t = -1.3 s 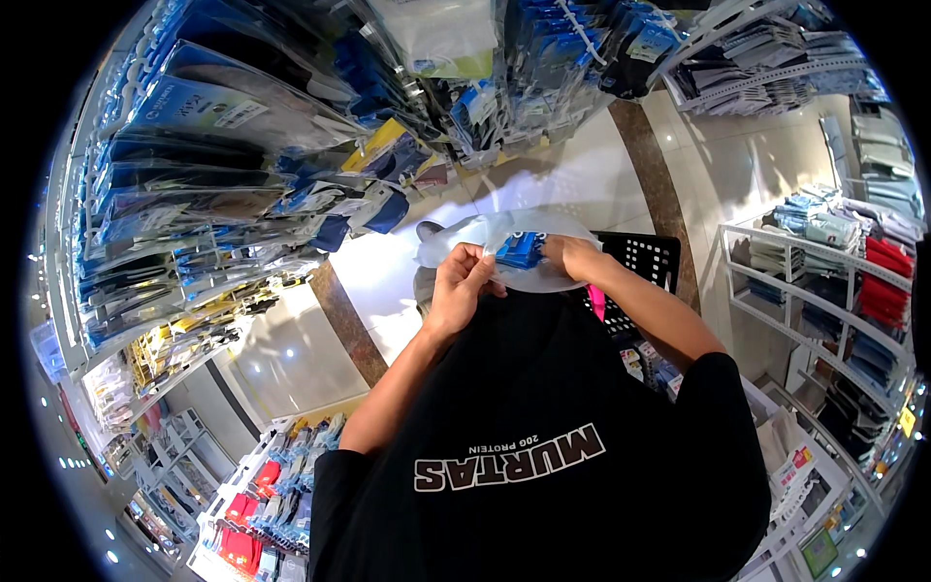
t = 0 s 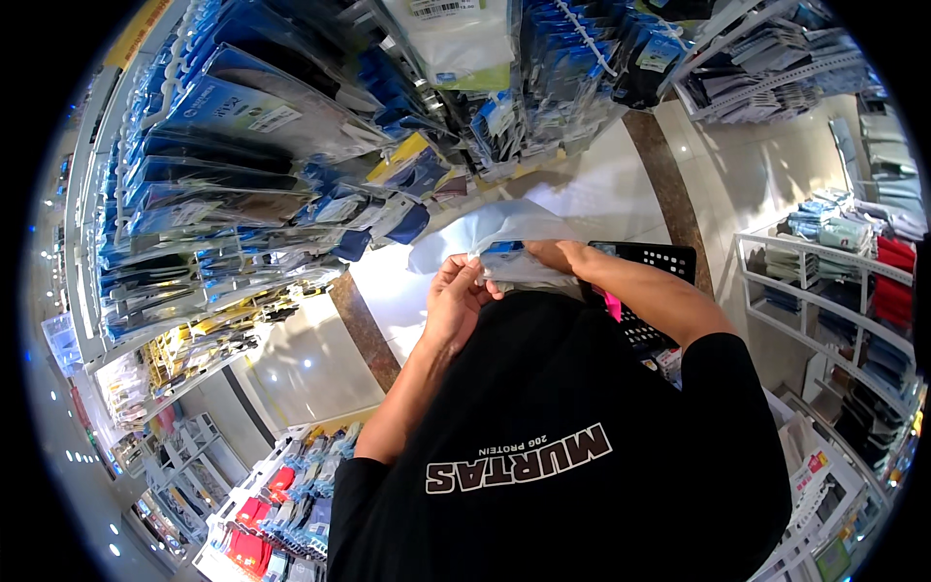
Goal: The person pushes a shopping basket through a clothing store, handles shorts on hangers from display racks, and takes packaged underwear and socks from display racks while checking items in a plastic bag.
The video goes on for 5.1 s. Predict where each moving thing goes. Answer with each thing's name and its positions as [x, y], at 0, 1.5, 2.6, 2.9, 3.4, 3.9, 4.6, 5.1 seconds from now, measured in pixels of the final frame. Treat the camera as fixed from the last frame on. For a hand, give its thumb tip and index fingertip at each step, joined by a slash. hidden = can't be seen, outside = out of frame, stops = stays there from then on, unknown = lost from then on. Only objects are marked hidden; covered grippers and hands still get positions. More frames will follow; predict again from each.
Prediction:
translucent plastic bag: [492, 244] [516, 249] [535, 243] [537, 258] [505, 260] [474, 247] [512, 264] [493, 283]
pack of black socks: hidden [514, 242] [614, 144] [639, 33] outside hidden hidden hidden
left hand: [473, 260]/[476, 262] [460, 235]/[459, 240] [479, 254]/[480, 256] [478, 264]/[479, 255] [454, 265]/[453, 267] [410, 265]/[426, 270] [463, 289]/[472, 284] [436, 295]/[446, 292]
right hand: [530, 248]/[523, 238] [552, 268]/[550, 258] [660, 135]/[661, 114] [712, 0]/outside unknown

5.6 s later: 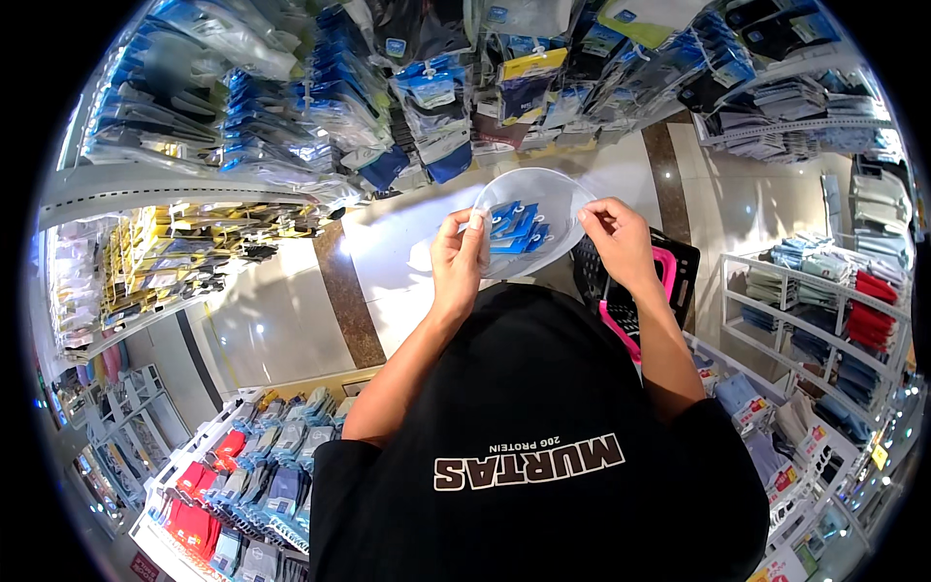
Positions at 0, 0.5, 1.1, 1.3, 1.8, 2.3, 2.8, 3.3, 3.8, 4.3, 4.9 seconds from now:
translucent plastic bag: [529, 223] [537, 226] [553, 211] [573, 213] [524, 206] [493, 242] [501, 237] [513, 248] [508, 241] [518, 244] [510, 211]
pack of gray socks: hidden hidden hidden hidden hidden hidden hidden hidden [504, 234] [602, 177] [768, 38]
left hand: [476, 219]/[486, 217] [474, 224]/[484, 214] [510, 228]/[511, 220] [546, 249]/[544, 245] [520, 233]/[487, 203] [445, 235]/[455, 235] [444, 216]/[455, 224] [462, 222]/[476, 226] [458, 218]/[469, 227] [461, 220]/[463, 241] [455, 206]/[460, 222]
right hand: [582, 218]/[586, 220] [509, 231]/[503, 209] [546, 210]/[545, 209] [521, 213]/[531, 215] [528, 281]/[503, 259] [526, 296]/[505, 288] [511, 268]/[503, 247] [528, 245]/[518, 231] [526, 250]/[527, 236] [654, 166]/[649, 156] [802, 24]/[795, 21]

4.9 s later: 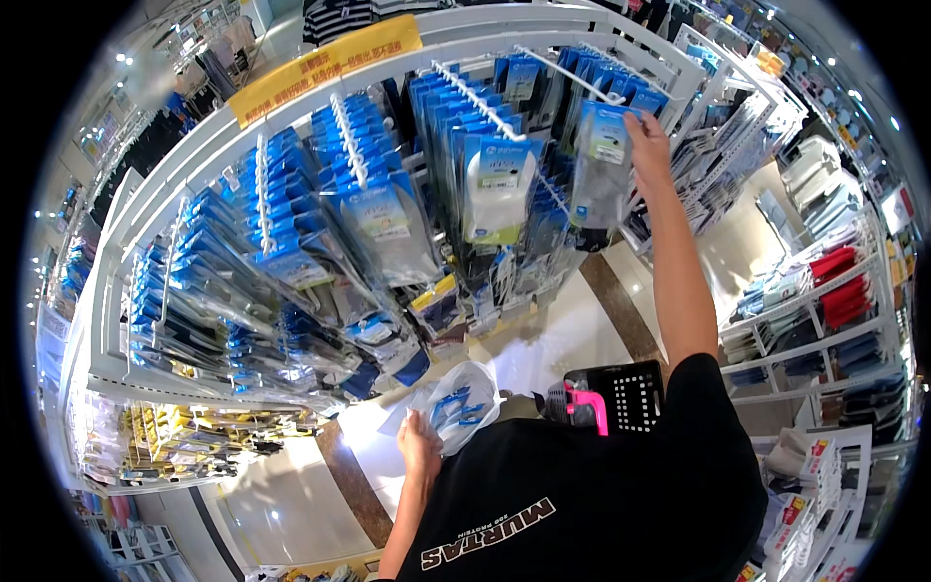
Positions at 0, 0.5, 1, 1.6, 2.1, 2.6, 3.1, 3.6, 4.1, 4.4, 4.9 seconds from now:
translucent plastic bag: [457, 406] [462, 392] [475, 391] [486, 388] [486, 387] [486, 392] [487, 385] stops
pack of gray socks: [602, 163] [525, 106] hidden hidden hidden hidden [525, 109] hidden hidden hidden hidden
pack of white socks: hidden hidden hidden hidden hidden [498, 384] [580, 223] [533, 116] hidden hidden hidden
left hand: [414, 411]/[420, 423] [417, 402]/[425, 410] [432, 403]/[440, 410] [465, 381]/[474, 386] [454, 381]/[464, 387] [453, 387]/[462, 390] [445, 388]/[452, 404] [442, 391]/[451, 402] [446, 385]/[453, 396] [453, 373]/[461, 381] [451, 375]/[460, 382]
right hand: [630, 115]/[626, 115] [535, 72]/[534, 70] [563, 197]/[570, 181] [515, 375]/[509, 370] [516, 379]/[510, 372] [509, 384]/[506, 371] [626, 179]/[623, 173] [551, 78]/[548, 66] [564, 215]/[565, 208] [512, 386]/[509, 375] [506, 381]/[497, 368]

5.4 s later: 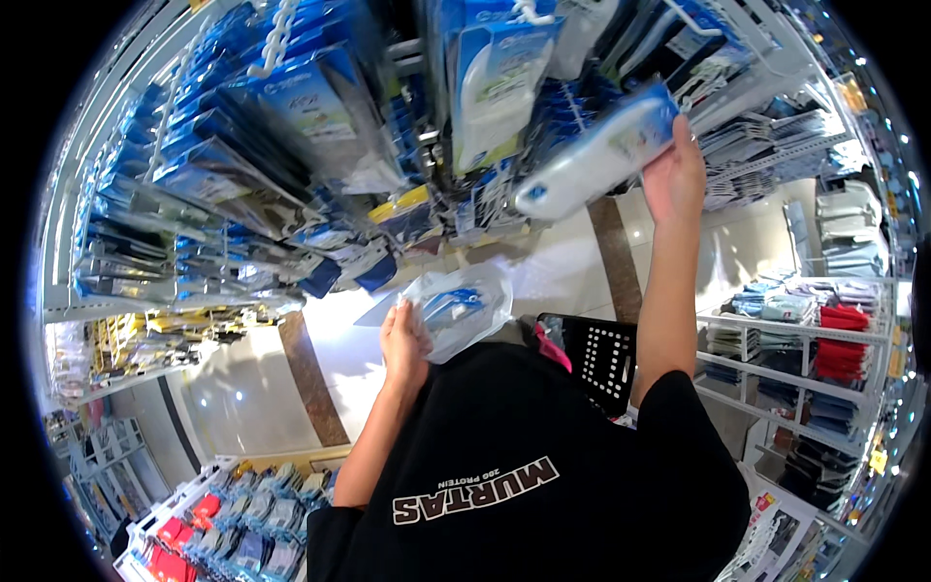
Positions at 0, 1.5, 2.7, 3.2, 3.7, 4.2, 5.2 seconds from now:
translucent plastic bag: [457, 308] [460, 305] [483, 290] [475, 309] [469, 324] [489, 318] [458, 314]
pack of white socks: [599, 154] [593, 34] stops
left hand: [406, 300]/[411, 319] [406, 295]/[415, 306] [464, 329]/[454, 325] [427, 297]/[433, 303] [458, 308]/[461, 315] [457, 308]/[459, 319] [432, 307]/[433, 318]
right hand: [679, 125]/[669, 112] [610, 101]/[635, 86] [517, 256]/[517, 240] [530, 295]/[536, 282] [484, 318]/[481, 302] [483, 319]/[476, 304] [487, 311]/[478, 295]

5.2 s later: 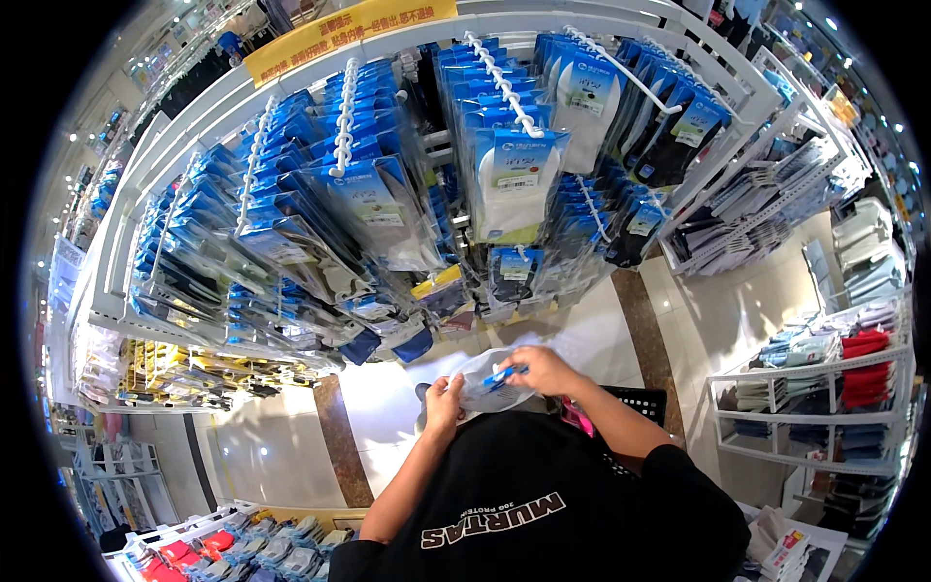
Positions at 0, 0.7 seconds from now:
pack of white socks: [498, 380] [633, 148]
right hand: [514, 379]/[506, 365] [656, 109]/[653, 100]

